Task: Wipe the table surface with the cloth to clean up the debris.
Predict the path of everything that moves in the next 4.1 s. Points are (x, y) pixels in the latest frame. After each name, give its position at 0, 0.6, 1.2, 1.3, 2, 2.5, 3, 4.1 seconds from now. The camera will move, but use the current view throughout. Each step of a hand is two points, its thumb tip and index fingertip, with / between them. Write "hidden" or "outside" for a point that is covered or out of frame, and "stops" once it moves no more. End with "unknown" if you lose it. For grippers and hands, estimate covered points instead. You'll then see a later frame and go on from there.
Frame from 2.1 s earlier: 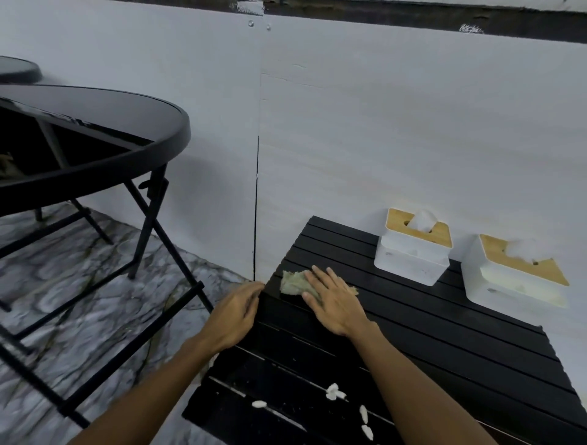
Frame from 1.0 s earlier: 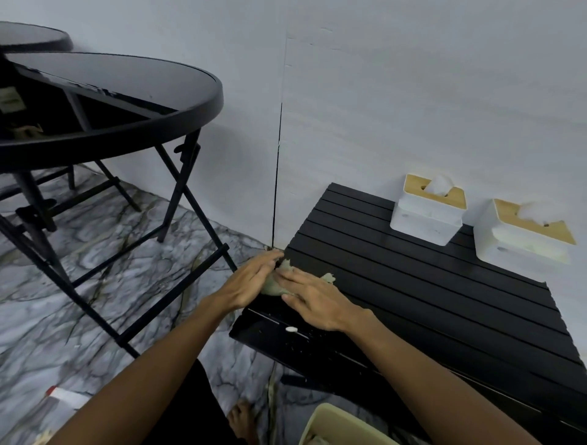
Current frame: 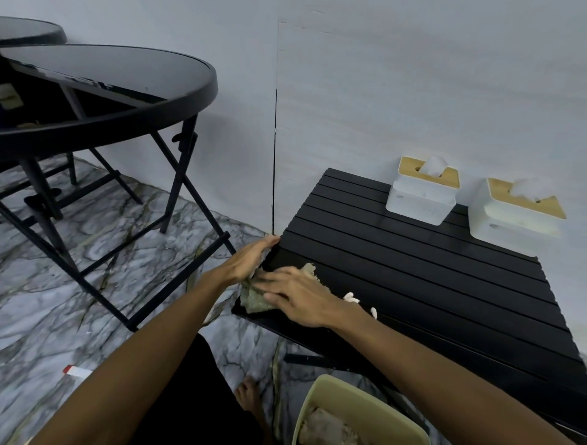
gray-green cloth: (264, 294) (281, 310) (294, 322) (294, 324) (311, 330) (336, 265) (353, 313) (355, 309)
white debris bits: (354, 300) (354, 300) (354, 300) (354, 300) (354, 300) (354, 300) (382, 339) (377, 349)
left hand: (272, 238)/(280, 241) (279, 241)/(283, 238) (286, 269)/(286, 251) (287, 269)/(285, 251) (291, 264)/(291, 249) (294, 263)/(295, 248) (311, 276)/(313, 260) (312, 295)/(312, 276)
right hand: (265, 298)/(252, 285) (291, 308)/(279, 295) (301, 322)/(289, 309) (302, 327)/(292, 314) (324, 330)/(315, 321) (343, 272)/(338, 260) (370, 320)/(357, 310) (367, 324)/(355, 305)

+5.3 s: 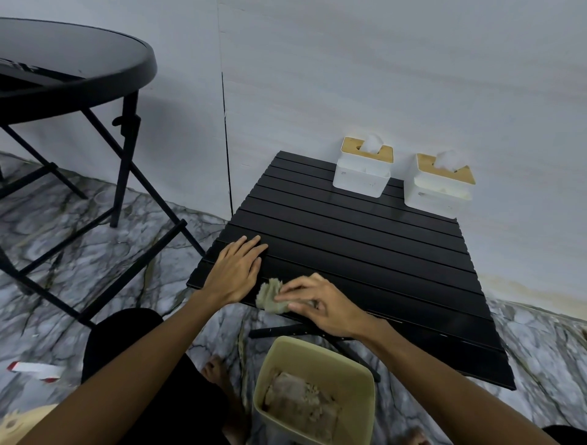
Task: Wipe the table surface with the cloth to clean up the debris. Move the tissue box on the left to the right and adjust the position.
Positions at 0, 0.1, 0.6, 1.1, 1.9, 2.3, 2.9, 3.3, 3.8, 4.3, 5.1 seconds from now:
gray-green cloth: (274, 296) (279, 312) (360, 264) (330, 307) (474, 316) (462, 306) (477, 317) hidden hidden hidden hidden
white tissue box with wooden lid: (364, 167) (364, 167) (364, 167) (364, 167) (364, 167) (364, 167) (364, 167) (364, 167) (363, 164) (353, 145) (323, 150)
left hand: (258, 260)/(264, 248) (259, 260)/(264, 247) (262, 262)/(264, 248) (267, 266)/(268, 250) (340, 288)/(339, 270) (347, 286)/(345, 268) (342, 238)/(342, 209) (354, 187)/(349, 150) (354, 185)/(351, 149) (341, 172)/(342, 132) (313, 170)/(310, 134)
right hand: (288, 304)/(275, 299) (295, 316)/(283, 313) (368, 276)/(362, 261) (345, 323)/(332, 304) (487, 331)/(494, 320) (460, 316)/(470, 295) (392, 254)/(422, 224) (369, 193)/(403, 158) (360, 187)/(386, 154) (350, 173)/(379, 137) (322, 171)/(346, 138)

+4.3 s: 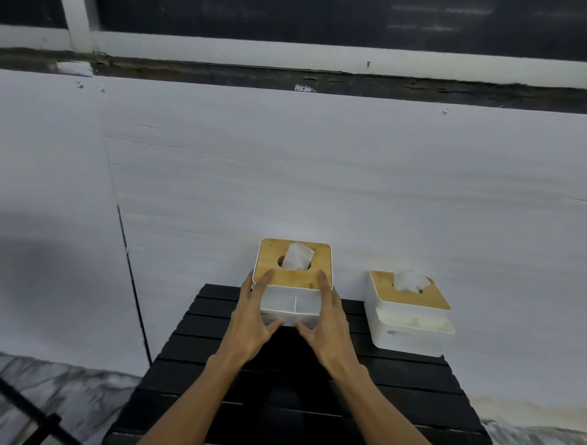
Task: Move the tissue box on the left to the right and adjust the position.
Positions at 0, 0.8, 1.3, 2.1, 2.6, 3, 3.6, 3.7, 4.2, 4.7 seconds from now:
white tissue box with wooden lid: (293, 283) (257, 286) (263, 294) stops
cream tissue box with wooden lid: (408, 313) (408, 313) (408, 313) (408, 313) (408, 313) (408, 310) (399, 300) (392, 297) (357, 300) (355, 303)
left hand: (283, 322)/(273, 272) (245, 320)/(236, 271) (249, 327)/(242, 278) (271, 323)/(246, 265) (395, 339)/(376, 274) (423, 349)/(393, 289) (396, 336)/(384, 285) (388, 334)/(376, 283) (355, 334)/(339, 286) (351, 333)/(335, 286)
right hand: (295, 324)/(323, 272) (258, 320)/(283, 271) (260, 327)/(285, 280) (266, 320)/(303, 275) (415, 338)/(452, 288) (410, 345)/(433, 297) (394, 336)/(432, 293) (386, 332)/(426, 288) (351, 334)/(383, 289) (351, 333)/(378, 291)

